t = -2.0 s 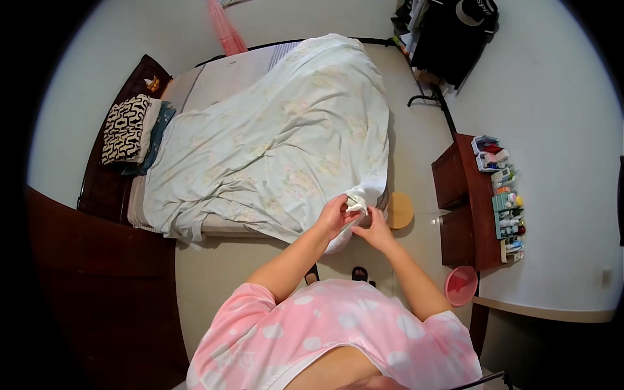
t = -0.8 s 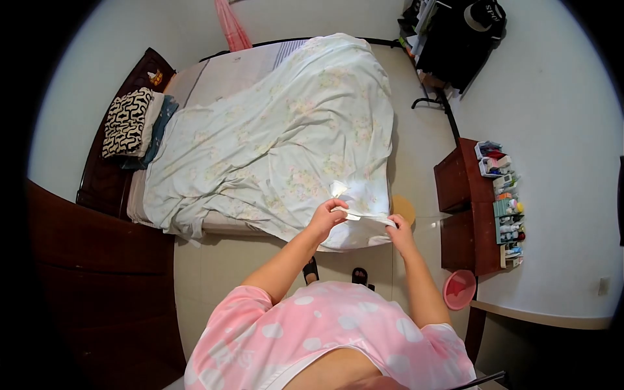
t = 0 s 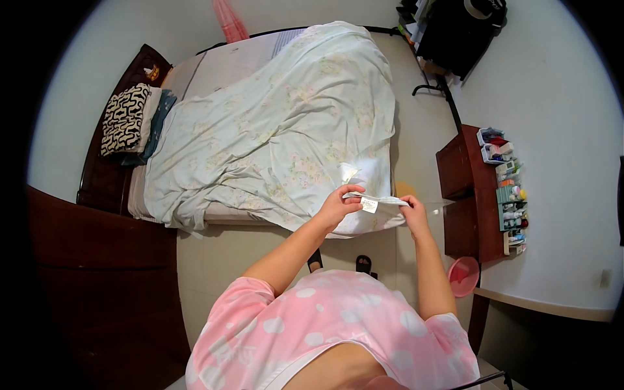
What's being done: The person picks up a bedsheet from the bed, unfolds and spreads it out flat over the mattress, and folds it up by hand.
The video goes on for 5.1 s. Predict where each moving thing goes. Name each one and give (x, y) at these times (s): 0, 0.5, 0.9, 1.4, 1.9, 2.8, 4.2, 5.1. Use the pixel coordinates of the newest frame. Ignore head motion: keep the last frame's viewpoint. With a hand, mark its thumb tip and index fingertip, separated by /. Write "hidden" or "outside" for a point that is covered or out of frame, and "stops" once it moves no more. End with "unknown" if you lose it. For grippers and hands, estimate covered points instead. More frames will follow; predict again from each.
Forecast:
pale green floral bedsheet: (291, 141) (296, 140) (297, 141) (309, 147) (312, 148) (327, 146) (309, 162) (314, 189)
left hand: (362, 207)/(363, 192) (369, 211)/(370, 195) (371, 212)/(373, 197) (380, 218)/(382, 205) (388, 227)/(391, 215) (416, 215)/(413, 205) (304, 257)/(300, 251) (271, 278)/(271, 275)
right hand: (401, 207)/(399, 203) (404, 210)/(403, 206) (402, 213)/(402, 207) (397, 213)/(396, 201) (397, 223)/(392, 200) (436, 203)/(437, 206) (482, 250)/(482, 249) (481, 286)/(478, 287)

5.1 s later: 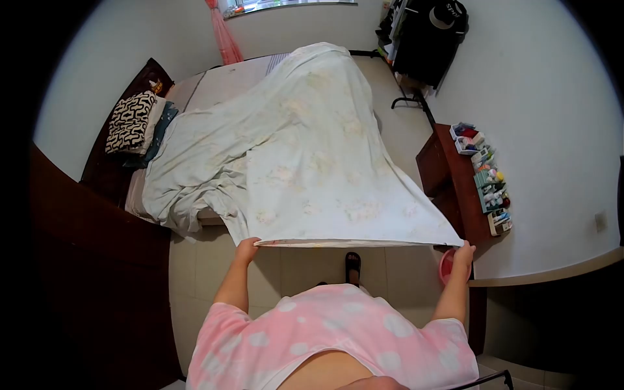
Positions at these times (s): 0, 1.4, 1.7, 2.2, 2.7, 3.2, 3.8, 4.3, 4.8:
pale green floral bedsheet: (300, 158) (288, 124) (291, 110) (294, 107) (295, 106) (264, 119) (235, 138) (215, 132) (209, 130)
left hand: (260, 244)/(260, 242) (246, 159)/(246, 156) (252, 129)/(252, 130) (256, 101)/(253, 104) (274, 95)/(266, 96) (256, 147)/(247, 151) (228, 177)/(226, 175) (209, 160)/(208, 161) (171, 194)/(172, 190)
right hand: (466, 243)/(464, 246) (429, 161)/(426, 157) (406, 121)/(403, 118) (380, 91)/(378, 89) (357, 78)/(360, 82) (335, 96)/(335, 101) (265, 131)/(269, 134) (213, 160)/(211, 156) (213, 158)/(216, 154)

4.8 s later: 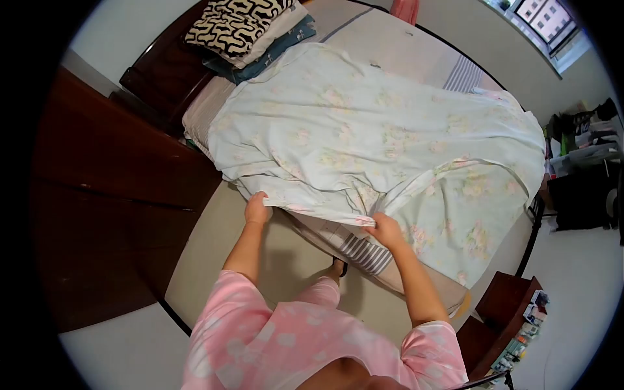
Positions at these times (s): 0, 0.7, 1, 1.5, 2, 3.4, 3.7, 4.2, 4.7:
pale green floral bedsheet: (375, 151) (368, 178) (343, 169) (319, 147) (348, 112) (310, 103) (295, 108) (279, 103) (272, 96)
left hand: (264, 204)/(267, 198) (212, 214)/(213, 209) (225, 239)/(226, 223) (200, 156)/(203, 152) (224, 79)/(226, 77) (231, 153)/(224, 141) (226, 154)/(224, 150) (211, 143)/(206, 143) (205, 151)/(206, 154)
right hand: (367, 228)/(373, 223) (363, 273)/(370, 268) (378, 268)/(379, 264) (361, 221)/(363, 216) (378, 119)/(382, 117) (297, 116)/(303, 110) (255, 143)/(261, 141) (242, 121)/(244, 116) (232, 101)/(233, 100)

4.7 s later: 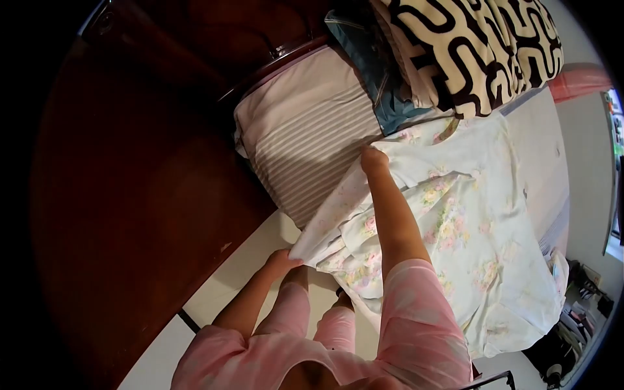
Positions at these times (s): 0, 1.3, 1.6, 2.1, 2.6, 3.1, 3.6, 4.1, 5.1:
pale green floral bedsheet: (449, 229) (447, 221) (452, 218) (444, 208) (440, 214) (447, 222) (445, 224) (444, 232) (461, 271)
left hand: (301, 256)/(298, 251) (313, 213)/(308, 205) (296, 194)/(293, 193) (281, 153)/(268, 150) (267, 161)/(264, 160) (289, 166)/(275, 156) (280, 172)/(273, 171) (234, 130)/(232, 130) (390, 283)/(400, 270)
right hand: (368, 152)/(366, 143) (369, 200)/(375, 194) (389, 124)/(386, 128) (356, 211)/(363, 208) (371, 258)/(372, 252) (365, 289)/(365, 283) (366, 285)/(367, 281) (354, 294)/(350, 289) (401, 329)/(406, 322)

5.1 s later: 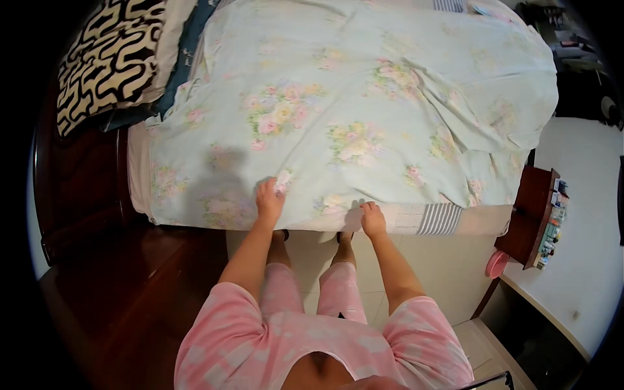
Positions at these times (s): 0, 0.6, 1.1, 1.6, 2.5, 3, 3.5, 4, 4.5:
pale green floral bedsheet: (341, 112) (377, 107) (381, 111) (385, 121) (429, 130) (435, 138) (430, 140) (432, 133) (467, 142)
left hand: (281, 195)/(272, 179) (328, 207)/(326, 203) (331, 236)/(330, 234) (347, 227)/(349, 216) (412, 223)/(403, 209) (411, 225)/(406, 206) (410, 224)/(404, 205) (410, 224)/(404, 206) (476, 221)/(468, 209)
right hand: (366, 216)/(363, 205) (416, 192)/(414, 187) (424, 222)/(421, 219) (411, 223)/(415, 207) (450, 210)/(450, 206) (488, 201)/(486, 208) (489, 215)/(487, 218) (496, 223)/(496, 222) (513, 213)/(511, 215)

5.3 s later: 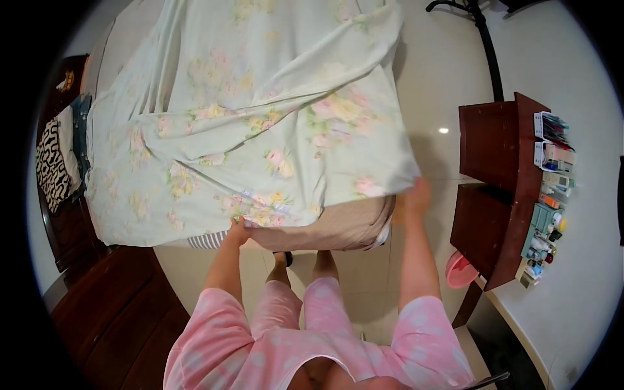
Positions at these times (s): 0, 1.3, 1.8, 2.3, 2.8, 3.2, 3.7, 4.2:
pale green floral bedsheet: (249, 122) (230, 111) (219, 107) (197, 95) (221, 89) stops
left hand: (249, 234)/(240, 215) (244, 222)/(239, 197) (240, 218)/(242, 199) (157, 107)/(156, 101) (176, 110)/(168, 94) (224, 174)/(222, 156) (274, 213)/(262, 190) (291, 285)/(282, 261)
right hand: (419, 180)/(418, 182) (290, 106)/(295, 102) (262, 61)/(266, 59) (256, 42)/(261, 40) (256, 65)/(269, 39) (305, 138)/(317, 121) (338, 163)/(344, 144) (379, 274)/(386, 253)

